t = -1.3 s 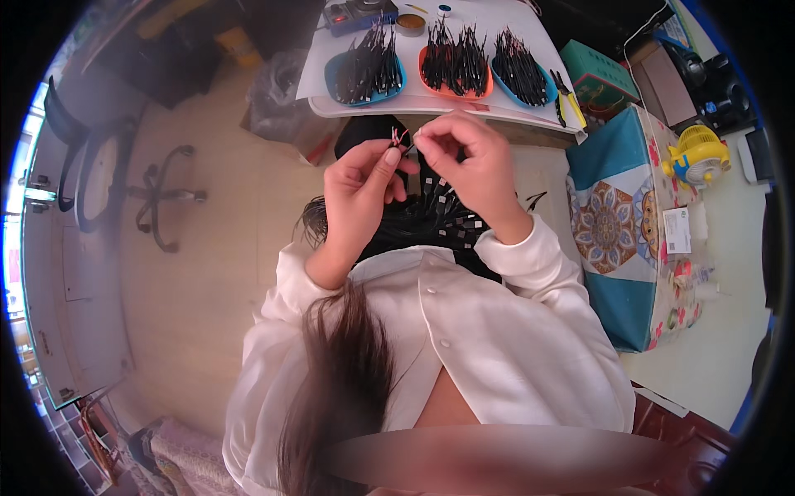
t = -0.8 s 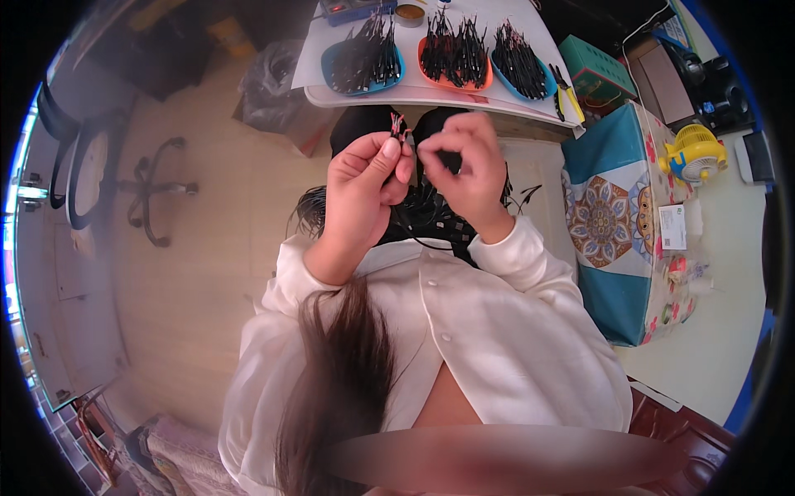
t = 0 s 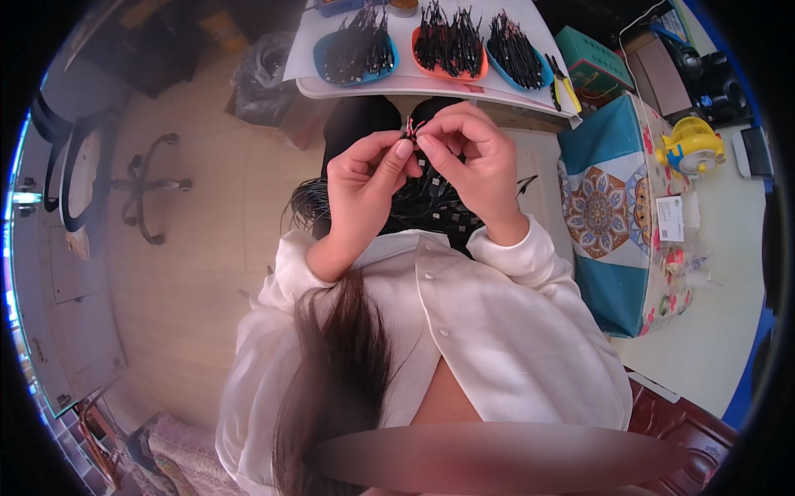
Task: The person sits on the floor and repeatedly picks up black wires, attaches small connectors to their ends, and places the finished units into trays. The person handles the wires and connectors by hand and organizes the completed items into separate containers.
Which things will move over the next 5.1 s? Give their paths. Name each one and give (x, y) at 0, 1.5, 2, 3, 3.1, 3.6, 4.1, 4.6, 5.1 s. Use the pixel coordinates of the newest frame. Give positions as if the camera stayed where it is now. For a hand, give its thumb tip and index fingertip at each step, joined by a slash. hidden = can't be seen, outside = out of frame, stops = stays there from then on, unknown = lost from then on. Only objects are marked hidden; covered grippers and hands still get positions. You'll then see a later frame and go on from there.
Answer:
bunch of black cables with stripped ends: (411, 139) (426, 161) (430, 168) (431, 171) (432, 170) (431, 165) (431, 168) (427, 163) (415, 171)
left hand: (404, 144)/(416, 137) (416, 165)/(429, 172) (423, 172)/(436, 168) (424, 170)/(440, 171) (427, 173)/(442, 174) (426, 166)/(443, 179) (428, 171)/(442, 171) (423, 165)/(434, 175) (414, 173)/(419, 181)
right hand: (423, 146)/(426, 135) (438, 149)/(431, 142) (439, 150)/(431, 155) (436, 149)/(428, 151) (435, 150)/(429, 149) (439, 149)/(432, 155) (435, 152)/(432, 156) (439, 141)/(436, 143) (488, 112)/(481, 126)

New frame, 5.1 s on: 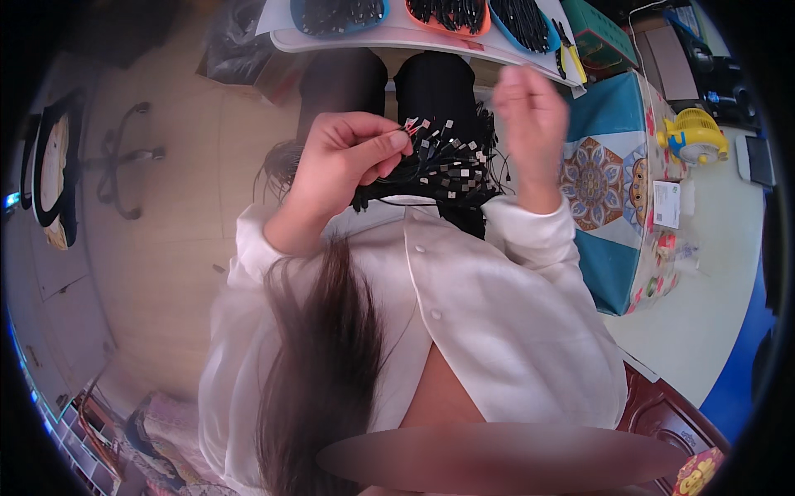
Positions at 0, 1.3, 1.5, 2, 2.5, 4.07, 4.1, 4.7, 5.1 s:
bunch of black cables with stripped ends: (406, 134) (417, 148) (422, 153) (408, 158) (394, 149) (406, 157) (406, 157) (420, 164) (423, 137)
left hand: (404, 136)/(410, 146) (412, 155)/(417, 158) (415, 163)/(420, 151) (399, 155)/(410, 168) (385, 143)/(397, 146) (397, 153)/(409, 151) (394, 151)/(408, 151) (410, 161)/(422, 156) (415, 141)/(421, 137)
right hand: (495, 73)/(485, 88) (446, 157)/(446, 139) (439, 161)/(444, 159) (427, 169)/(422, 137) (456, 131)/(462, 116) (435, 160)/(431, 146) (436, 157)/(434, 136) (432, 168)/(436, 157) (432, 151)/(444, 130)

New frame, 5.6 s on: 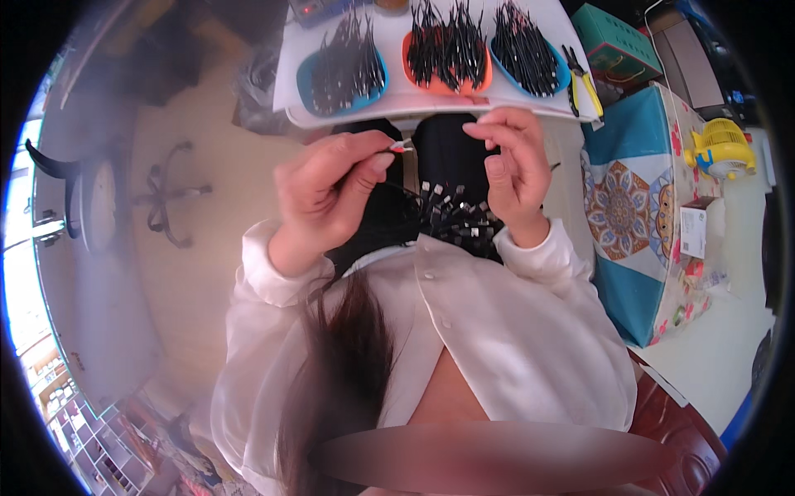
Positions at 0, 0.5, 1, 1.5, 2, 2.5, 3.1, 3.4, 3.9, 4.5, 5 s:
bunch of black cables with stripped ends: (388, 149) (367, 5) (365, 11) (324, 18) (294, 21) (296, 21) (318, 13) (572, 158) (604, 193) hidden hidden
left hand: (381, 152)/(385, 141) (368, 0)/outside (357, 10)/(367, 10) outside outside outside outside (683, 80)/(687, 71) (416, 143)/(430, 122) (347, 66)/(348, 57) (363, 53)/(355, 49)
right hand: (490, 158)/(473, 127) (452, 159)/(448, 163) (452, 156)/(449, 163) (451, 158)/(452, 165) (449, 156)/(449, 164) (449, 156)/(449, 164) (465, 137)/(457, 135) (508, 175)/(507, 117) (597, 201)/(589, 203) (479, 105)/(482, 109) (429, 52)/(441, 52)

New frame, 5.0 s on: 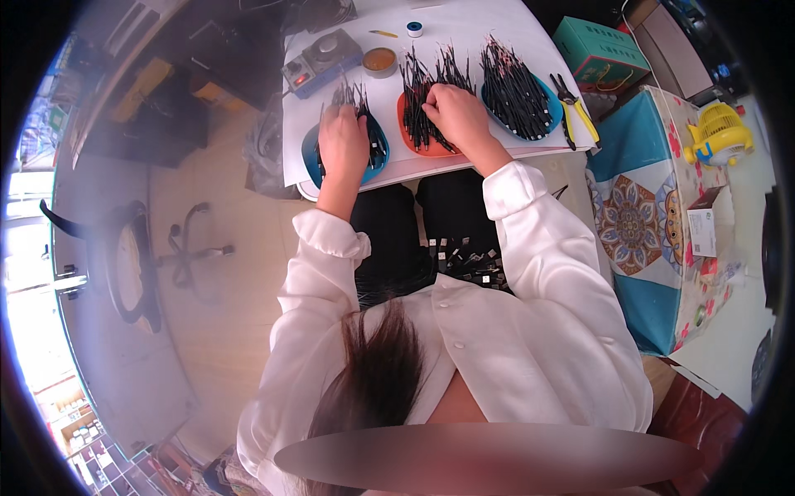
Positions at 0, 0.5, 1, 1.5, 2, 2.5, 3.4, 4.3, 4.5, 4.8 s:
bunch of short black cables: hidden (460, 99) (434, 177) (407, 178) (392, 245) (399, 267) (401, 264) (410, 280) (416, 290) (423, 299)
left hand: (361, 118)/(353, 114) (349, 100)/(346, 99) (421, 146)/(435, 145) (409, 177)/(421, 182) (375, 243)/(393, 230) (394, 275)/(408, 268) (400, 267)/(412, 262) (401, 282)/(410, 268) (405, 286)/(428, 293) (412, 294)/(432, 306)
right hand: (424, 107)/(435, 104) (441, 92)/(447, 84) (449, 164)/(449, 155) (522, 76)/(531, 81) (411, 262)/(419, 254) (422, 269)/(425, 254) (423, 259)/(424, 247) (433, 271)/(421, 268) (430, 281)/(421, 276) (429, 291)/(425, 283)

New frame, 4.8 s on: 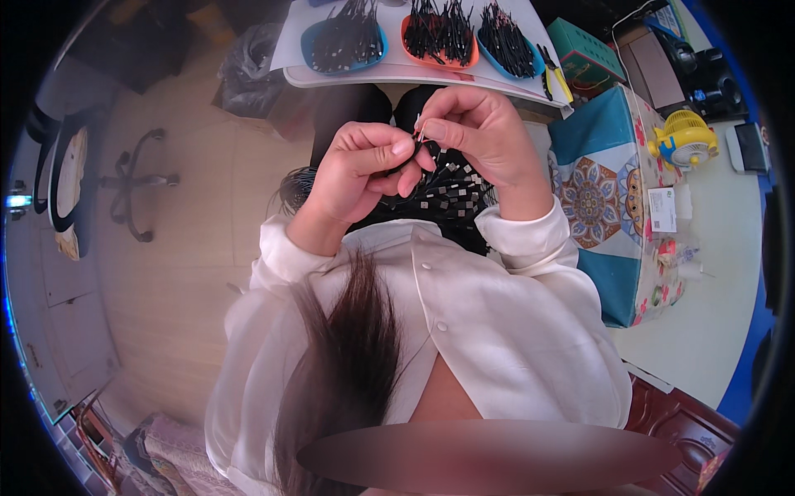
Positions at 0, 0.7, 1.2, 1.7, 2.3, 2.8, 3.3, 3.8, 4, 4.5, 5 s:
bunch of short black cables: (417, 145) (420, 151) (421, 138) (415, 133) (379, 118) (374, 105) (388, 96) (441, 92) (441, 92) (440, 92) (411, 108)
short black connector cable: hidden hidden hidden (422, 135) outside outside stops
short black connector cable: hidden hidden hidden hidden hidden hidden hidden (343, 27) (338, 28) (329, 21) (390, 91)
left hand: (405, 140)/(424, 160) (415, 157)/(428, 149) (420, 147)/(427, 141) (413, 140)/(413, 130) (378, 120)/(384, 124) (370, 104)/(380, 108) (385, 75)/(395, 72) (339, 31)/(332, 29) (334, 30)/(329, 30) (333, 7)/(331, 10) (386, 85)/(397, 79)
right hand: (428, 130)/(423, 124) (435, 132)/(436, 140) (452, 118)/(426, 103) (428, 133)/(434, 120) outside outside (381, 106)/(382, 99) (433, 99)/(421, 112) (434, 99)/(422, 112) (433, 99)/(419, 110) (403, 124)/(397, 136)

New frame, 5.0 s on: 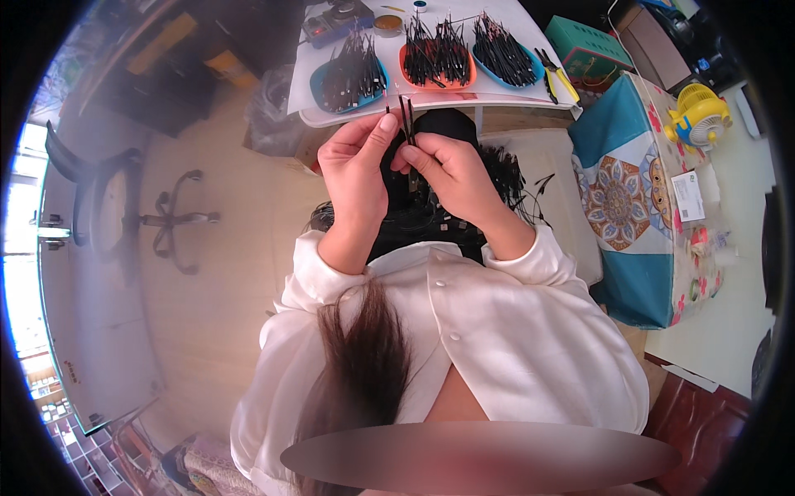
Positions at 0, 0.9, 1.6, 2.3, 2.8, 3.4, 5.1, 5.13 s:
bunch of short black cables: (410, 136) (406, 130) (416, 153) (413, 149) (417, 153) (428, 168) (420, 181) (420, 181)
left hand: (382, 119)/(392, 112) (399, 134)/(403, 126) (404, 155)/(415, 153) (404, 154)/(406, 143) (407, 155)/(419, 152) (416, 170)/(430, 171) (404, 183)/(415, 183) (405, 183)/(416, 182)
right hand: (404, 153)/(402, 165) (427, 133)/(424, 123) (431, 137)/(431, 128) (429, 153)/(428, 140) (431, 153)/(430, 137) (438, 160)/(432, 153) (428, 176)/(427, 167) (429, 174)/(427, 165)

